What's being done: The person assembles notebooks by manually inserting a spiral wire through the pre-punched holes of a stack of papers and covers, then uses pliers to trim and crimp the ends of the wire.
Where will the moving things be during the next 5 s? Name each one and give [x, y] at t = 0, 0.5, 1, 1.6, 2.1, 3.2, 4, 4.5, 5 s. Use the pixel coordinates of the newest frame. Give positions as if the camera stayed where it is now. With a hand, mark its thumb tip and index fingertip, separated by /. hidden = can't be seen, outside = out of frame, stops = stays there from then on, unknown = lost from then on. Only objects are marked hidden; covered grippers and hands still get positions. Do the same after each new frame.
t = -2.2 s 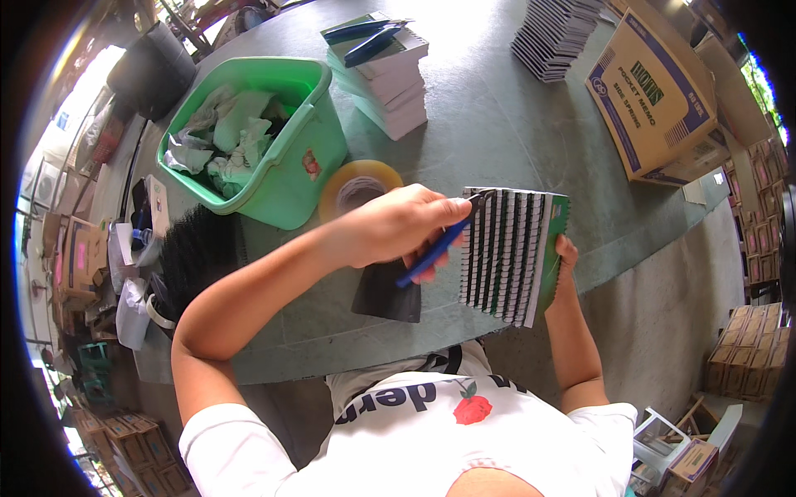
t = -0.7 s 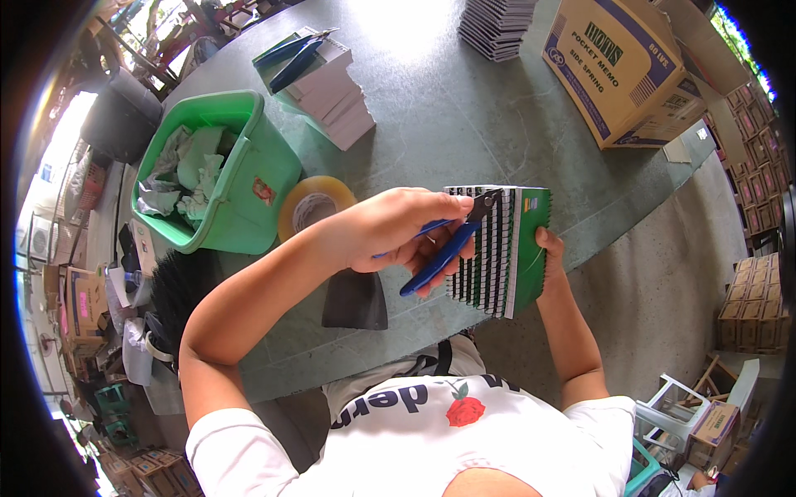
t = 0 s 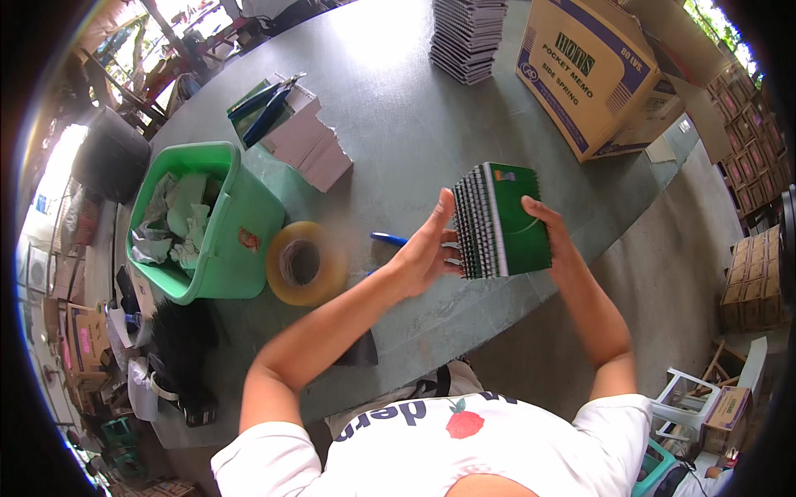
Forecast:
bundle of green spiral notebooks: [500, 220] [428, 107] [431, 71] [419, 65] stops
green plastic bin: [205, 224] [205, 224] [205, 224] [205, 224] [171, 195] [172, 188] stops
blue pliers with silver jaws: [265, 107] [265, 107] [265, 107] [265, 107] [265, 107] [272, 95] [224, 248] stops
stack of punched pages and green covers: [296, 134] [296, 134] [296, 134] [296, 134] [296, 134] [310, 132] [285, 155] [271, 174] [210, 215]
green-covered pocket notebook: hidden hidden hidden hidden hidden hidden [271, 114] [270, 136] [225, 147]
left hand: [461, 209]/[449, 203] [435, 93]/[417, 99] [423, 44]/[419, 63] [247, 255]/[209, 218] [185, 211]/[174, 196] [262, 117]/[266, 107] [244, 249]/[234, 231] [261, 218]/[265, 209] [232, 264]/[230, 258]
right hand: [523, 194]/[494, 199] [520, 130]/[523, 124] [523, 141]/[530, 130] [528, 134]/[530, 128] [422, 195]/[421, 186] [320, 188]/[340, 147] [342, 163]/[330, 148] [337, 193]/[321, 183] [216, 201]/[189, 198]

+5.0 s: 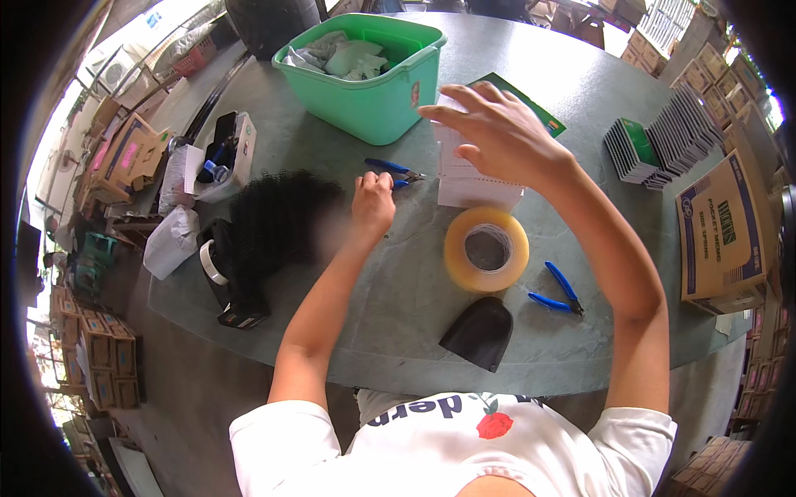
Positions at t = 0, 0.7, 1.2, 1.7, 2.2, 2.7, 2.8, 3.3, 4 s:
blue pliers with dark jaws: [561, 293] [596, 295] [601, 305] stops
roll of clear packing tape: [486, 250] [486, 250] [486, 250] [486, 250] [486, 250] [486, 250] [486, 250] [481, 253] [449, 241]
green-covered pocket notebook: [522, 106] [504, 124] [506, 124] [489, 121] [485, 215] [485, 229] [480, 223] [463, 238] [478, 216]
black spiral wire: hidden hidden hidden hidden [357, 196] [357, 276] [353, 287] hidden hidden
left hand: [390, 193]/[393, 186] [583, 334]/[592, 321] [336, 254]/[329, 252] [338, 240]/[327, 240] [316, 193]/[306, 171] [389, 242]/[383, 214] [399, 253]/[392, 222] [440, 273]/[432, 234] [420, 276]/[429, 247]
right hand: [466, 137]/[442, 112] [461, 135]/[437, 116] [461, 131]/[439, 117] [471, 114]/[446, 100] [494, 214]/[476, 188] [491, 236]/[484, 206] [490, 236]/[479, 206] [467, 246]/[458, 224] [484, 226]/[477, 207]

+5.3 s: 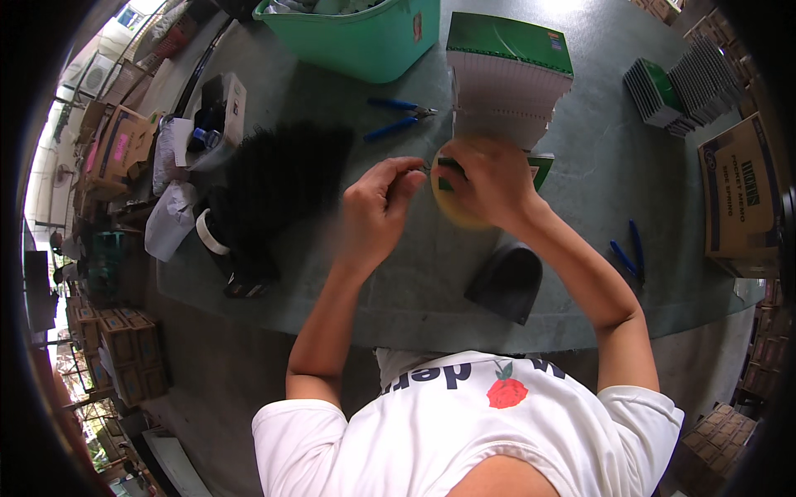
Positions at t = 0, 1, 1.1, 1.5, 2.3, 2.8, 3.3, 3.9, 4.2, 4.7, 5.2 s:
black rubber pad: [505, 283] [505, 283] [505, 283] [513, 285] [462, 186] [508, 189] [511, 287] [511, 287] [511, 287] [511, 287] [516, 309]
green-covered pocket notebook: [493, 173] [485, 182] [484, 184] [470, 182] [498, 188] [511, 190] [500, 190] [504, 193] [492, 202] [494, 203] [481, 204]
black spiral wire: [417, 171] [400, 179] [399, 179] [393, 175] hidden hidden [471, 187] [442, 177] [478, 201] [486, 202] [437, 203]
left hand: [420, 170]/[420, 168] [426, 183]/[418, 165] [426, 181]/[418, 168] [508, 280]/[512, 242] [443, 194]/[460, 172] [471, 175]/[490, 149] [489, 211]/[493, 196] [519, 244]/[481, 181] [509, 233]/[461, 187] [524, 241]/[498, 160] [481, 274]/[531, 247]
right hand: [444, 169]/[454, 162] [450, 180]/[452, 161] [448, 175]/[453, 160] [470, 175]/[466, 157] [498, 199]/[489, 175] [500, 202]/[488, 180] [502, 199]/[495, 176] [501, 201]/[498, 184] [502, 200]/[498, 182] [504, 204]/[496, 186] [502, 215]/[496, 196]

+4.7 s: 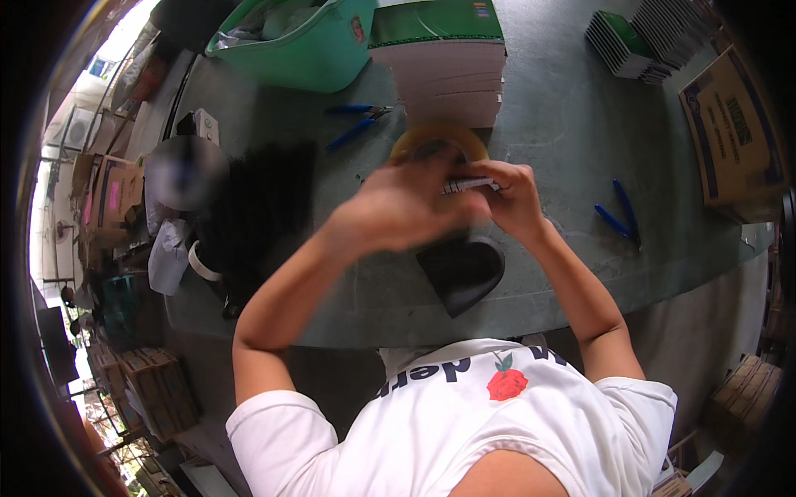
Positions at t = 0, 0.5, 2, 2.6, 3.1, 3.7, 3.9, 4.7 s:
black rubber pad: [461, 273] [479, 294] [433, 240] [469, 253] stops
green-covered pocket notebook: [458, 188] [445, 192] [443, 168] [454, 168] [457, 170] [451, 172] [453, 173] [464, 173]
black spiral wire: [445, 189] [400, 198] [416, 156] [403, 174] [393, 172] [424, 168] [412, 167] [424, 169]
left hand: [485, 222]/[450, 145] [453, 262]/[499, 227] [420, 209]/[427, 186] [446, 184]/[443, 162] [439, 173]/[437, 155] [436, 178]/[426, 159] [440, 197]/[430, 186] [452, 176]/[454, 146]
right hand: [469, 187]/[456, 171] [468, 199]/[458, 181] [466, 182]/[458, 159] [467, 174]/[456, 160] [469, 176]/[461, 157] [461, 172]/[455, 155] [466, 175]/[460, 156] [471, 178]/[465, 156]

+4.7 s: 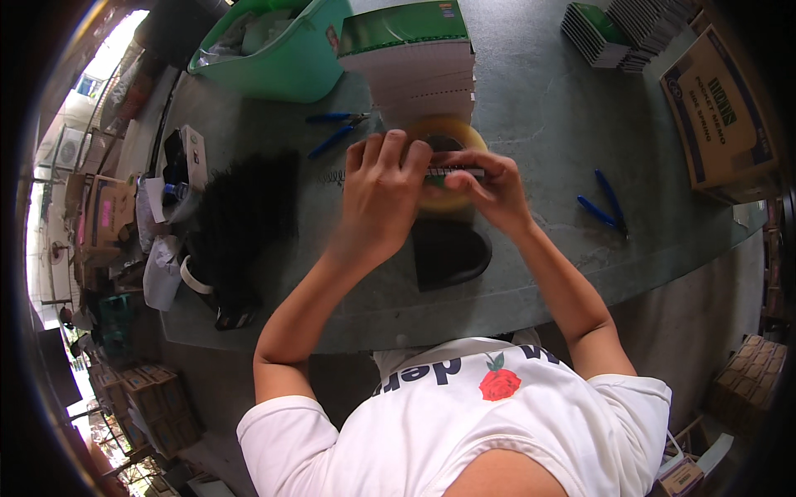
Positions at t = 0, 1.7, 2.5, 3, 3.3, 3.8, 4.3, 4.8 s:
green-covered pocket notebook: [440, 175] [552, 124] stops
black spiral wire: [400, 174] [533, 123] stops
black spiral wire: hidden hidden [287, 199] [299, 214] [304, 216] [308, 217] [332, 61] [336, 61]
left hand: [425, 178]/[423, 149] [313, 194]/[299, 197] [273, 201]/[263, 208] [293, 198]/[291, 189] [300, 196]/[301, 187] [301, 190]/[304, 182] [359, 46]/[359, 39] [368, 49]/[362, 50]
right hand: [444, 179]/[437, 158] [568, 151]/[562, 140] unknown

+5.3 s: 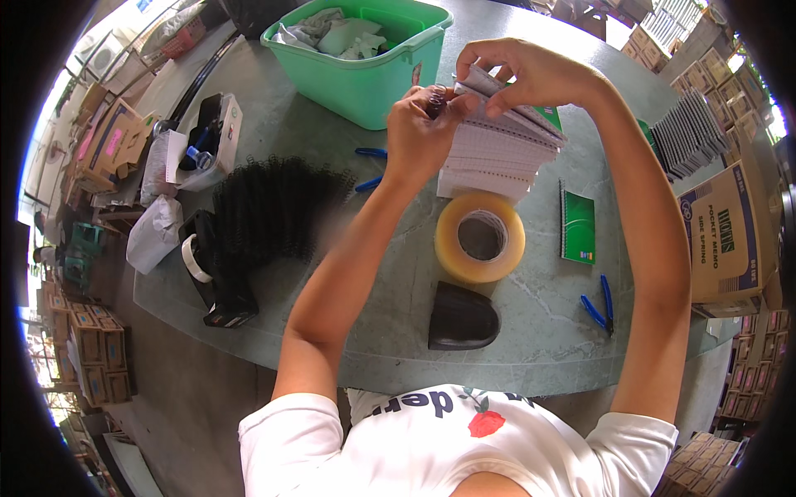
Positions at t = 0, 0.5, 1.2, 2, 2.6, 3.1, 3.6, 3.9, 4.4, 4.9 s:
black rubber pad: [461, 317] [461, 317] [461, 317] [461, 317] [461, 317] [461, 317] [472, 321] [420, 240] [437, 239] [472, 250]
green-covered pocket notebook: [512, 99] [514, 98] [544, 88] [485, 236] [482, 240] [482, 240] [472, 241] [480, 240] [492, 252] [500, 259]
black spiral wire: [434, 107] [439, 105] [408, 132] [412, 240] [423, 227] [414, 226] [397, 222] [422, 229] [459, 240] [486, 248]
left hand: [468, 102]/[457, 100] [471, 99]/[471, 99] [433, 93]/[434, 102] [431, 233]/[426, 227] [427, 232]/[422, 232] [417, 228]/[412, 219] [466, 319]/[481, 292] [421, 262]/[435, 225] [425, 254]/[447, 235] [453, 243]/[482, 228]
right hand: [494, 112]/[465, 76] [493, 114]/[468, 75] [578, 103]/[559, 69] [455, 233]/[453, 221] [460, 237]/[448, 224] [462, 229]/[452, 209] [464, 231]/[462, 213] [494, 252]/[491, 227] [499, 260]/[494, 240] [496, 267]/[495, 243]

